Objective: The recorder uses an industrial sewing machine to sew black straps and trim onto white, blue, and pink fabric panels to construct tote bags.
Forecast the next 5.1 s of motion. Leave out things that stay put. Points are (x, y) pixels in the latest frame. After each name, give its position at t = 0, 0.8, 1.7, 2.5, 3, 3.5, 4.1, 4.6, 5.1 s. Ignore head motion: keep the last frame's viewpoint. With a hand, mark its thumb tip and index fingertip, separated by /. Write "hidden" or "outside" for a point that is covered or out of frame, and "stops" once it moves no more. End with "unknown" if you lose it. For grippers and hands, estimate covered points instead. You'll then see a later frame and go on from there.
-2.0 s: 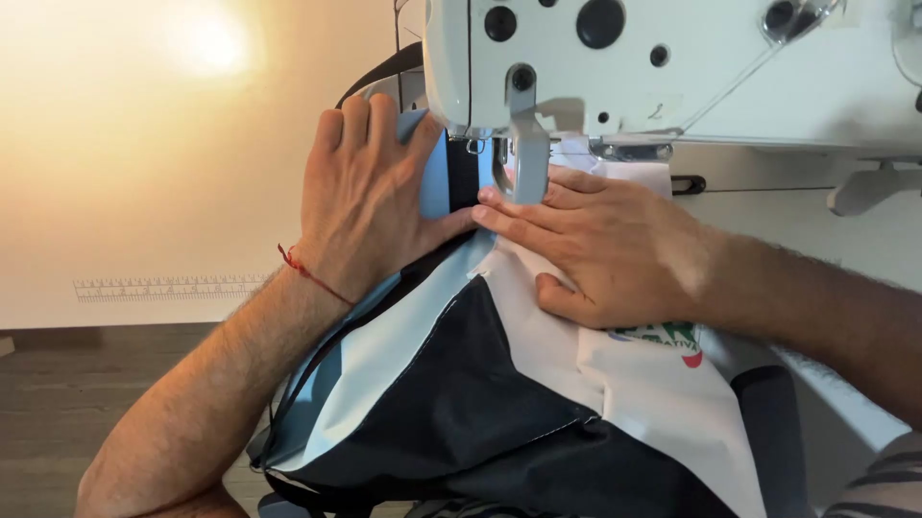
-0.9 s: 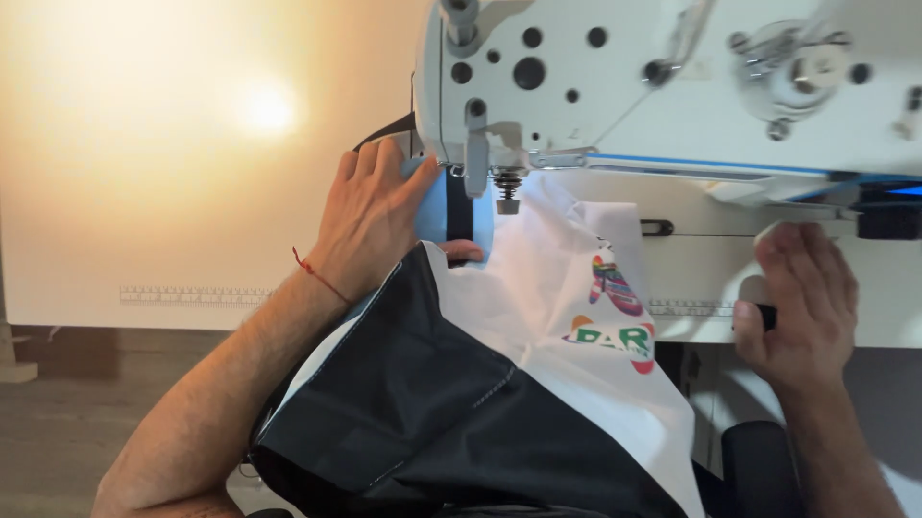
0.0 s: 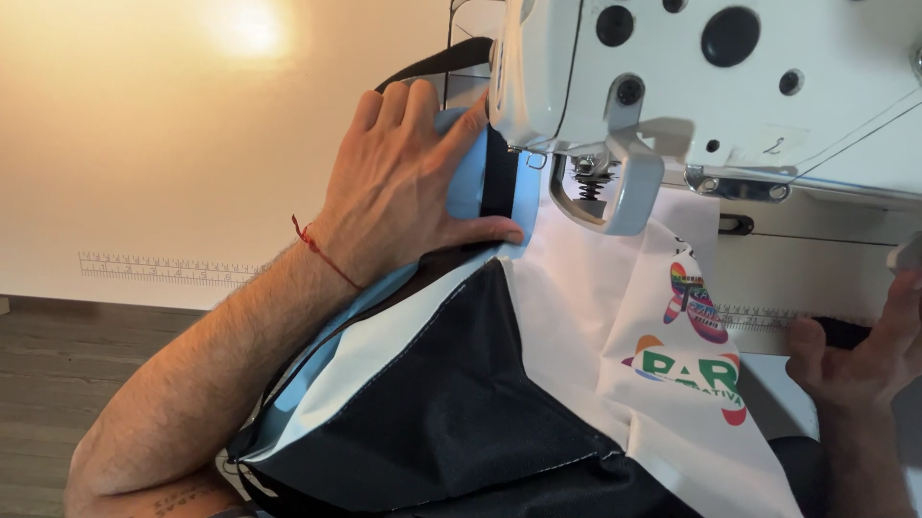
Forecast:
multicolored tote bag with black straps: (497, 338) (506, 340) (541, 351) (545, 386) (521, 420) (539, 392) (518, 352) (504, 359) (504, 365)
black thread snips: (732, 224) (732, 224) (732, 224) (732, 224) (732, 224) (820, 276) (805, 285) (789, 293) (789, 293)
left hand: (508, 246)/(491, 89) (512, 237)/(487, 83) (477, 176)/(460, 114) (405, 461)/(368, 361) outside/(413, 392) (556, 483)/(634, 390) (494, 348)/(518, 304) (469, 238)/(488, 197) (489, 285)/(494, 241)
right hand: (796, 316)/(900, 271) outside/(827, 305) (678, 364)/(631, 273) (656, 407)/(586, 348) (682, 444)/(634, 397) (815, 331)/(831, 300) (601, 298)/(565, 255) (617, 309)/(560, 270) (603, 336)/(546, 286)

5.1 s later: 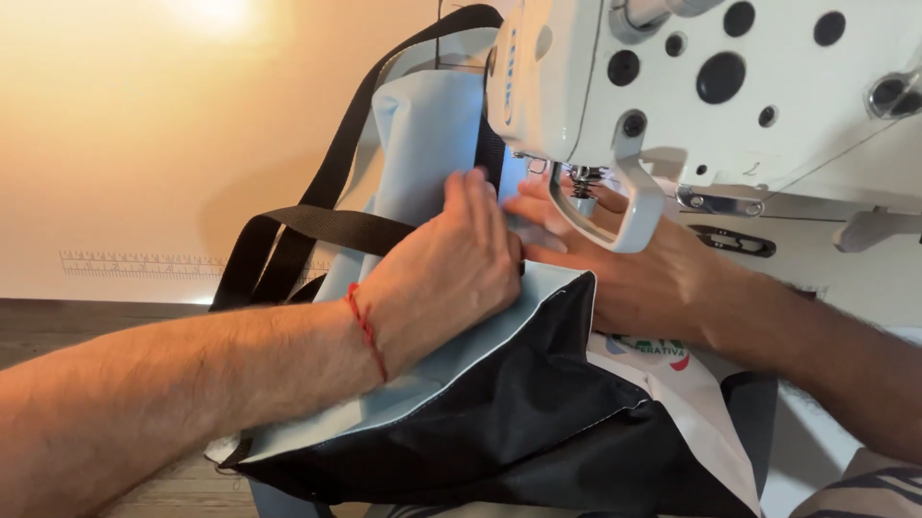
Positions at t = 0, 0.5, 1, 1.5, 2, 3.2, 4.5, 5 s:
multicolored tote bag with black straps: (483, 338) (479, 327) (475, 319) (477, 307) (473, 313) (452, 308) (446, 312) (445, 296)
left hand: (464, 261)/(465, 219) (481, 220)/(471, 188) (487, 188)/(476, 164) (502, 89)/(475, 68) (499, 78)/(481, 55) (496, 53)/(480, 29) (471, 27)/(463, 11) (450, 8)/outside
right hand: (573, 303)/(516, 261) (554, 298)/(511, 233) (543, 317)/(505, 208) (547, 313)/(496, 201) (544, 299)/(515, 242) (535, 259)/(513, 209) (779, 301)/(796, 259) (792, 281)/(819, 235)

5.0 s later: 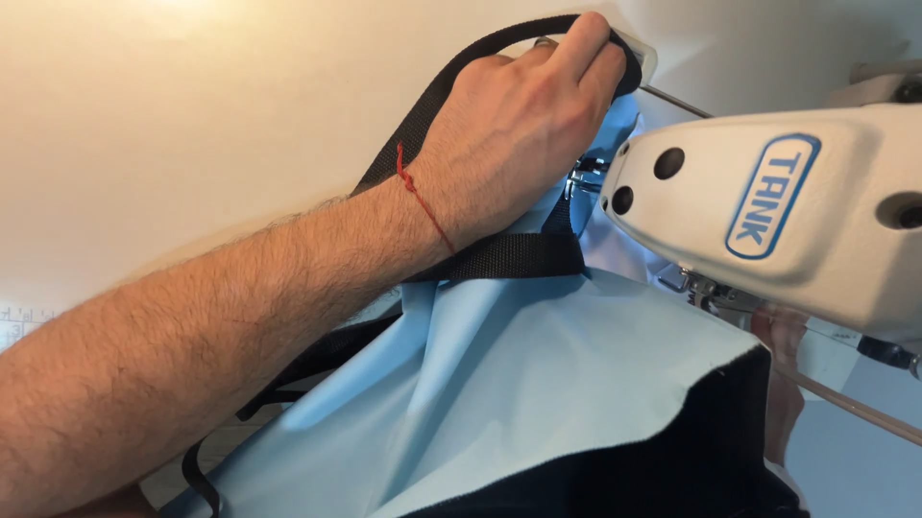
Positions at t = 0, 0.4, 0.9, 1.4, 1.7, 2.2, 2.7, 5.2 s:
multicolored tote bag with black straps: (519, 367) (528, 367) (523, 365) (509, 396) (534, 408) (350, 392) outside (305, 361)
left hand: (586, 89)/(579, 75) (576, 83)/(570, 69) (580, 77)/(572, 60) (575, 162)/(566, 113) outside/(331, 454) outside unknown
right hand: (753, 364)/(766, 328) (760, 408)/(765, 371) (775, 412)/(776, 371) (800, 442)/(749, 358) (756, 472)/(713, 397) outside/(652, 466) (733, 432)/(691, 379) unknown

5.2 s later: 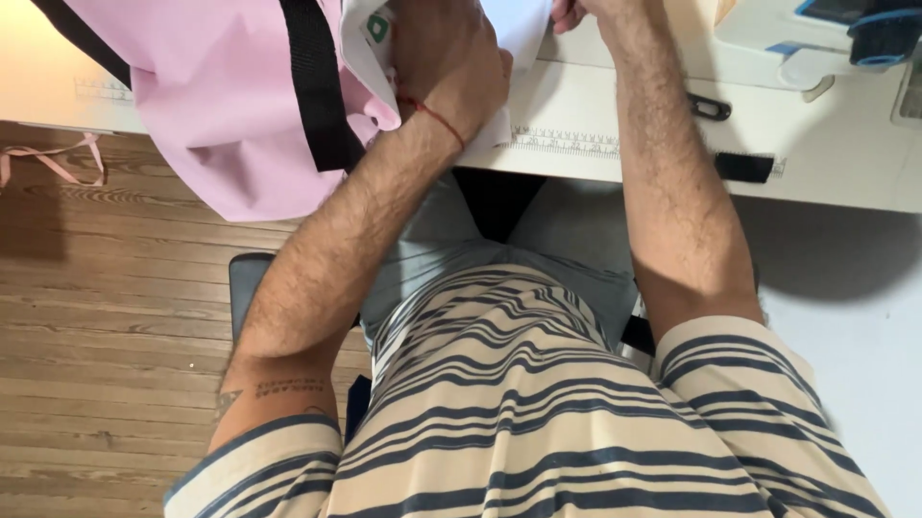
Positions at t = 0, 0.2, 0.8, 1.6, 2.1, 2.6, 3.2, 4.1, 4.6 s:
multicolored tote bag with black straps: (295, 79) (290, 66) (297, 35) (294, 61) (315, 55) outside (282, 18) (281, 38) (286, 50)
left hand: (498, 41)/(463, 24) (498, 46)/outside (514, 64)/outside (499, 53)/outside (505, 50)/outside (517, 70)/outside (509, 65)/outside (510, 73)/outside (509, 79)/outside

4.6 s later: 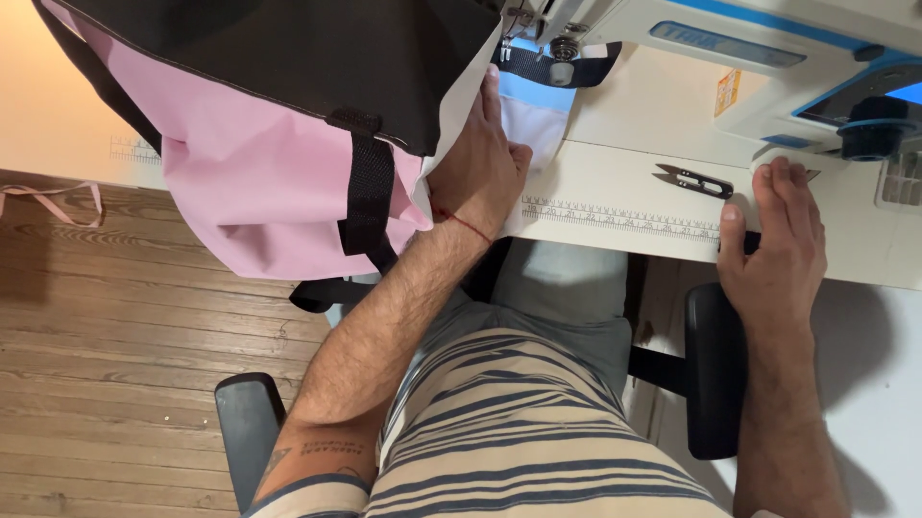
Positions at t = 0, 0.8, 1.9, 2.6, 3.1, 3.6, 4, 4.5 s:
multicolored tote bag with black straps: (303, 115) (304, 114) (306, 111) (306, 113) (303, 111) (304, 110) (304, 102) (300, 93)
left hand: (512, 140)/(481, 69) (517, 137)/(484, 64) (515, 134)/(483, 62) (517, 126)/(482, 56) (515, 122)/(481, 49) (515, 135)/(483, 58) (518, 126)/(485, 49) (522, 124)/(487, 48)
right hand: (732, 211)/(759, 176) (717, 213)/(790, 167) (724, 212)/(764, 171) (722, 213)/(790, 167) (728, 211)/(764, 169) (727, 208)/(786, 162) stops

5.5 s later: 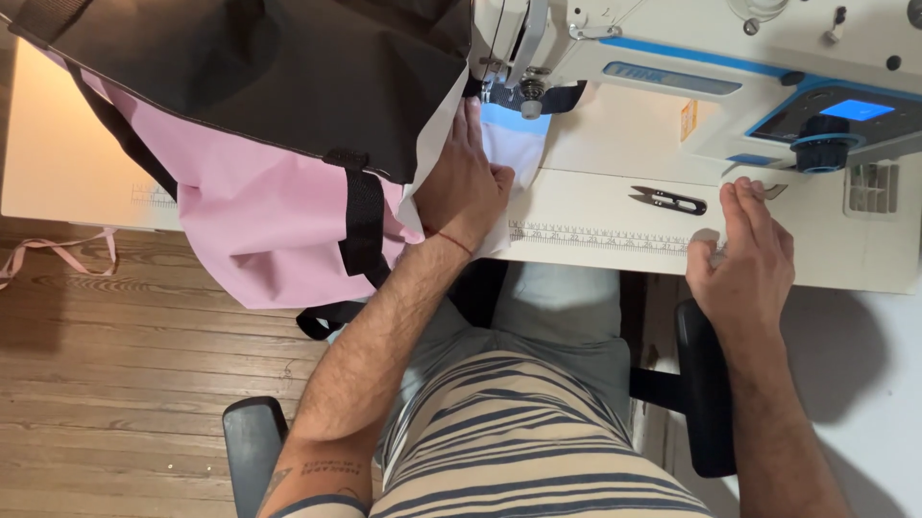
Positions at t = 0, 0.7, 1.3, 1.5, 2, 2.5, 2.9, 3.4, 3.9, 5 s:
multicolored tote bag with black straps: (295, 144) (300, 147) (299, 142) (305, 146) (273, 208) (265, 216) (366, 160) (391, 128) (416, 107) (497, 71)
left hand: (494, 163)/(462, 100) (494, 171)/(463, 104) (504, 181)/(467, 110) (505, 191)/(466, 121) (473, 310)/(460, 278) (407, 351)/(318, 317) (179, 221)/(150, 181) (258, 16)/outside (285, 0)/outside (600, 190)/(525, 237)
right hand: (713, 241)/(729, 194) (714, 240)/(733, 190) (714, 242)/(732, 191) (711, 239)/(743, 190) (535, 222)/(529, 196) (572, 265)/(581, 211) (654, 120)/(656, 109) (601, 108)/(595, 118) (607, 111)/(598, 126) (613, 197)/(636, 188)

